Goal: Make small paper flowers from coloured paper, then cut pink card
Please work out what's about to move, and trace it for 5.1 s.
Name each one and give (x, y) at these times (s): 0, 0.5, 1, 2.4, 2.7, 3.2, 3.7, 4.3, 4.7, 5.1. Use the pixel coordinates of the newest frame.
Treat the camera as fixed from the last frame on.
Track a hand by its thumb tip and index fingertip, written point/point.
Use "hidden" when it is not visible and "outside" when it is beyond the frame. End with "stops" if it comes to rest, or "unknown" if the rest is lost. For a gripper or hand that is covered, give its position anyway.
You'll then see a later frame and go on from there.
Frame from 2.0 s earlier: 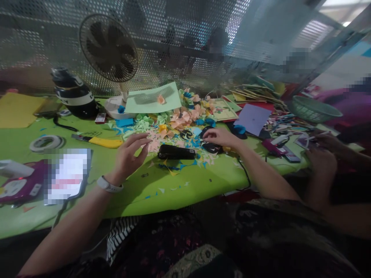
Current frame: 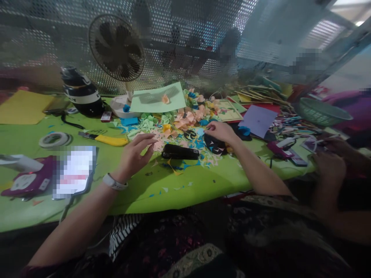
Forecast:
black stapler: (181, 152) (181, 152) (181, 152) (168, 155) (152, 157) stops
small light blue paper piece: (200, 131) (185, 120) (176, 118) (172, 123) stops
blue paper square: (130, 120) (130, 120) (130, 120) (130, 120) (130, 120) (130, 120) (130, 120) (130, 120) (132, 119) (132, 110)
stack of blue paper squares: (130, 122) (130, 122) (130, 122) (130, 122) (130, 122) (130, 122) (130, 122) (130, 121) (131, 120) (130, 112)
left hand: (153, 146)/(158, 142) (153, 145)/(159, 143) (152, 146)/(154, 146) (148, 140)/(145, 146) (138, 130)/(136, 139) (144, 136)/(140, 143) (149, 139)/(148, 146) (161, 152)/(159, 157) (162, 152)/(160, 157) (158, 147)/(156, 153)
right hand: (204, 132)/(206, 130) (186, 120)/(190, 121) (174, 118)/(175, 117) (172, 158)/(171, 155) (153, 157)/(154, 152) (199, 134)/(199, 130) (195, 123)/(193, 124) (127, 121)/(126, 119) (137, 118)/(136, 118) (131, 115)/(139, 113)

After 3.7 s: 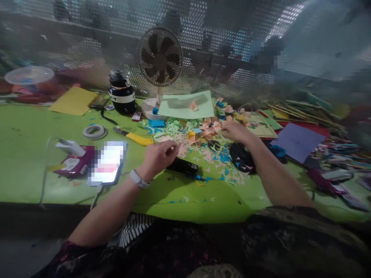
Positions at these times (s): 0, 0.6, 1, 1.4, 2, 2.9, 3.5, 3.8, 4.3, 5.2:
blue paper square: (157, 123) (157, 123) (158, 121) (161, 113) (157, 128) (167, 116) (156, 125) (161, 120) (167, 141) (179, 142)
stack of blue paper squares: (157, 124) (157, 123) (157, 122) (160, 115) (153, 133) (165, 114) (152, 124) stops
left hand: (177, 145)/(174, 150) (187, 160)/(183, 164) (187, 159)/(183, 164) (184, 154)/(181, 160) (153, 129)/(147, 122) (161, 132)/(158, 129) (169, 139)/(170, 137) (169, 139)/(169, 137) (167, 131)/(165, 135) (183, 145)/(180, 143)
right hand: (220, 134)/(218, 134) (154, 123)/(153, 121) (163, 121)/(161, 121) (159, 117)/(166, 117) (157, 127)/(167, 128) (168, 117)/(169, 117) (159, 126)/(159, 123) (167, 115)/(165, 116) (174, 129)/(174, 129) (183, 144)/(184, 147)

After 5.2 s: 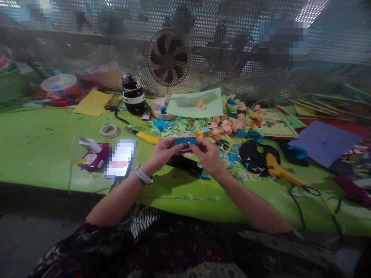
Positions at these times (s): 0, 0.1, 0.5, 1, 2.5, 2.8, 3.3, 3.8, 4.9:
left hand: (188, 145)/(186, 142) (188, 145)/(187, 143) (187, 145)/(187, 144) (188, 147)/(187, 145) (186, 151)/(182, 143) (185, 148)/(181, 138) (186, 152)/(184, 141) (178, 139)/(175, 138) (181, 141)/(175, 142)
right hand: (189, 144)/(190, 146) (188, 144)/(191, 147) (189, 144)/(191, 148) (188, 145)/(196, 146) (185, 148)/(190, 152) (186, 147)/(192, 152) (185, 148)/(193, 153) (185, 154)/(191, 161) (187, 154)/(180, 151)

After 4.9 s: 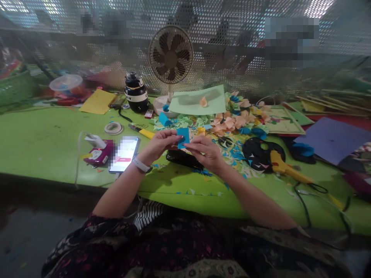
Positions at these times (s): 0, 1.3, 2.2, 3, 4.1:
blue paper square: (183, 137) (190, 138) (190, 138) (193, 142) (189, 146)
left hand: (183, 137)/(177, 138) (189, 143)/(189, 142) (189, 142)/(187, 143) (188, 144)/(187, 147) (194, 151)/(189, 156)
right hand: (189, 150)/(181, 147) (191, 142)/(192, 143) (192, 140)/(196, 138) (195, 138)/(194, 141) (192, 142)/(194, 148)

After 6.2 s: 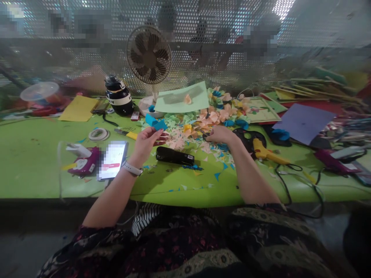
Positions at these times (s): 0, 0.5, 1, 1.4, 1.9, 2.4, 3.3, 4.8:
small black-handled scissors: (206, 137) (206, 129) (186, 136) (181, 142) (178, 141) (178, 140) stops
right hand: (207, 140)/(212, 143) (207, 133)/(210, 134) (180, 141)/(188, 140) (175, 148)/(184, 145) (173, 148)/(181, 146) (173, 147)/(181, 146) (173, 145)/(185, 146) (175, 146)/(185, 145)

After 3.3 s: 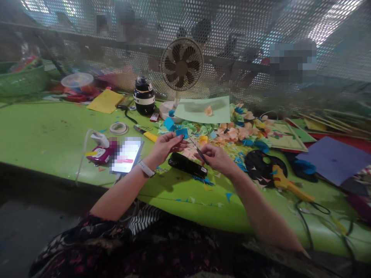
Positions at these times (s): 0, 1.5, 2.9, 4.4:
blue paper square: (182, 134) (185, 137) (186, 140) (174, 132)
small black-handled scissors: (198, 151) (200, 150) (203, 149) (215, 144)
left hand: (186, 135)/(180, 140) (186, 136)/(182, 139) (187, 138)/(183, 140) (179, 134)/(174, 127)
right hand: (192, 155)/(202, 157) (194, 155)/(202, 156) (195, 152)/(204, 155) (212, 146)/(217, 148)

